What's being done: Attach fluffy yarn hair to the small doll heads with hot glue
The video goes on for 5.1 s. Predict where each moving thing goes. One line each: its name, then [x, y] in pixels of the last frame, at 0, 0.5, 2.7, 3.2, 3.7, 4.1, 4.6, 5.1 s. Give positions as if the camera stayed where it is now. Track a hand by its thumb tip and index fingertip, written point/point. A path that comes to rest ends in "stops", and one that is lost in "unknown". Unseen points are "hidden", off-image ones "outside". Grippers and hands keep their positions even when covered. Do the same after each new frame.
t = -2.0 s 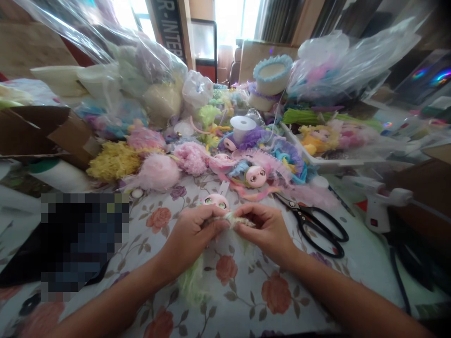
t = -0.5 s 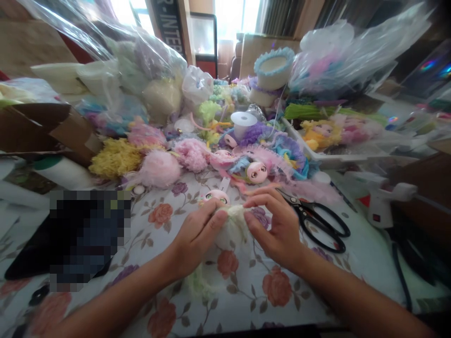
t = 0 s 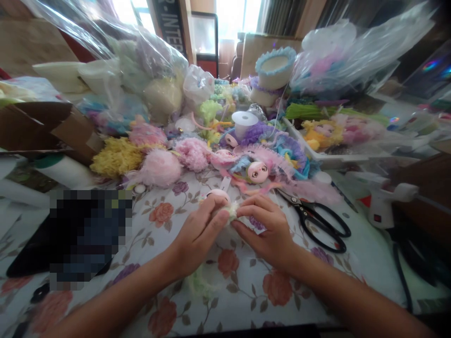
pale green fluffy yarn bundle: [232, 211] [233, 212] [235, 186] [234, 185] [239, 189] [239, 188] [239, 196] [235, 192]
right hand: [235, 219]/[235, 220] [241, 218]/[233, 219] [266, 189]/[265, 189] [266, 189]/[265, 189] [269, 196]/[268, 195] [274, 192]/[271, 173] [254, 206]/[255, 190] [257, 194]/[249, 191]

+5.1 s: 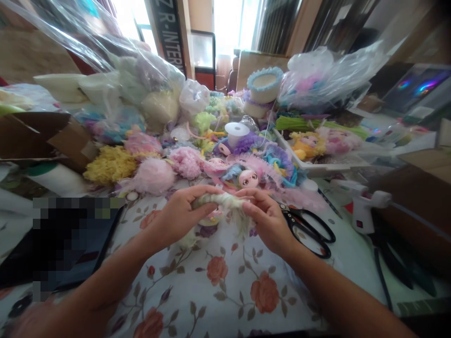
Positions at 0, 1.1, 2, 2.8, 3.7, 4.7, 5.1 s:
pale green fluffy yarn bundle: [224, 200] [226, 205] [221, 215] [229, 212] [226, 204] [221, 218] [222, 218]
left hand: [220, 204]/[224, 196] [224, 206]/[229, 198] [230, 222]/[226, 211] [226, 213]/[222, 211] [223, 209]/[217, 205] [227, 222]/[230, 215] [227, 220]/[230, 211]
right hand: [243, 202]/[237, 198] [232, 214]/[230, 201] [232, 219]/[235, 216] [231, 217]/[235, 214] [246, 209]/[256, 208] [232, 223]/[239, 220] [233, 223]/[240, 219]

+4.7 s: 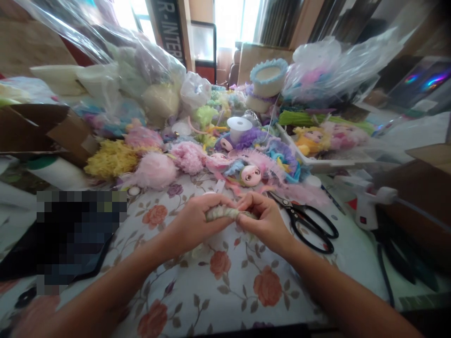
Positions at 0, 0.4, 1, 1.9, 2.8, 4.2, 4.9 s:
pale green fluffy yarn bundle: [224, 213] [225, 213] [230, 216] [216, 183] [212, 188] [208, 185] [208, 189]
left hand: [231, 217]/[234, 210] [231, 215]/[233, 206] [230, 208]/[230, 208] [202, 183]/[202, 182] [201, 197]/[200, 193] [204, 202]/[197, 172] [193, 191]/[193, 185]
right hand: [235, 217]/[243, 214] [236, 217]/[243, 214] [234, 221]/[239, 218] [237, 193]/[245, 197] [228, 206]/[234, 208] [232, 200]/[236, 200] [230, 202]/[234, 201]

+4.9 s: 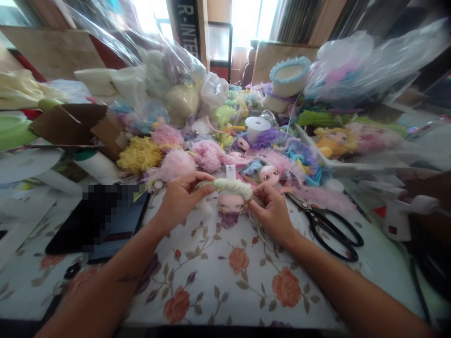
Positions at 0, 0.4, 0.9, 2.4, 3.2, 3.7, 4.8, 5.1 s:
pale green fluffy yarn bundle: [229, 186] [230, 192] [229, 192] [233, 199] [234, 177] [233, 176] [230, 179] [231, 179]
doll head with green eyes: [231, 203] [230, 205] [229, 204] [235, 207] [234, 194] [235, 192] [234, 197] [235, 197]
left hand: [216, 187]/[215, 182] [218, 199]/[218, 193] [219, 198]/[219, 191] [220, 200]/[219, 196] [222, 186]/[217, 184] [219, 201]/[222, 182] [221, 189]/[215, 189] [220, 189]/[215, 190]
right hand: [250, 200]/[254, 199] [249, 203]/[253, 201] [249, 204]/[251, 206] [253, 207]/[256, 206] [250, 191]/[249, 193] [251, 189]/[249, 194] [235, 205]/[245, 186] [237, 205]/[247, 185]

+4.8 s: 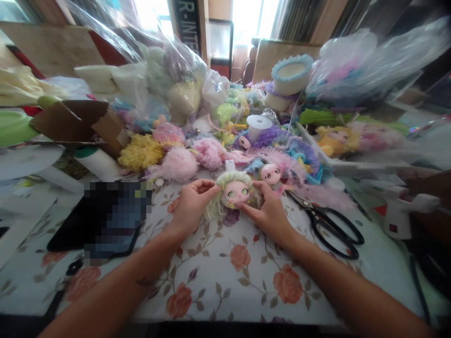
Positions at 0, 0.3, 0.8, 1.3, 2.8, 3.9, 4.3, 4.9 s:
pale green fluffy yarn bundle: [232, 177] [233, 177] [233, 176] [235, 177] [236, 175] [231, 179] [238, 179] [242, 203]
doll head with green eyes: [235, 194] [236, 195] [236, 193] [235, 194] [234, 191] [233, 196] [236, 194] [226, 175]
left hand: [222, 186]/[217, 187] [222, 186]/[216, 187] [224, 187]/[219, 188] [225, 187]/[218, 186] [228, 184]/[223, 181] [221, 187]/[221, 183] [221, 188]/[223, 182] [243, 204]/[246, 198]
right hand: [237, 202]/[247, 184] [239, 202]/[248, 183] [239, 200]/[247, 182] [254, 183]/[249, 189] [253, 187]/[256, 186] [252, 185]/[252, 190] [260, 196]/[265, 180] [245, 210]/[244, 194]

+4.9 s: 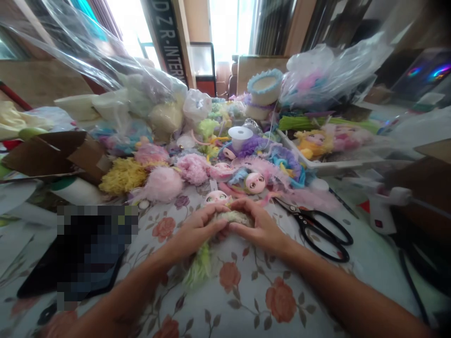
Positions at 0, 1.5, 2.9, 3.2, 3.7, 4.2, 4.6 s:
pale green fluffy yarn bundle: [227, 218] [225, 216] [231, 217] [224, 219] [231, 215] [216, 218] [214, 222]
left hand: [227, 219]/[231, 212] [222, 214]/[222, 214] [227, 215]/[228, 211] [225, 210]/[225, 210] [226, 216]/[227, 215] [221, 206]/[222, 201] [213, 210]/[213, 203]
right hand: [229, 225]/[229, 208] [239, 222]/[235, 224] [239, 217]/[239, 219] [236, 222]/[237, 228] [245, 205]/[247, 218] [234, 239]/[222, 236] [236, 223]/[228, 222]

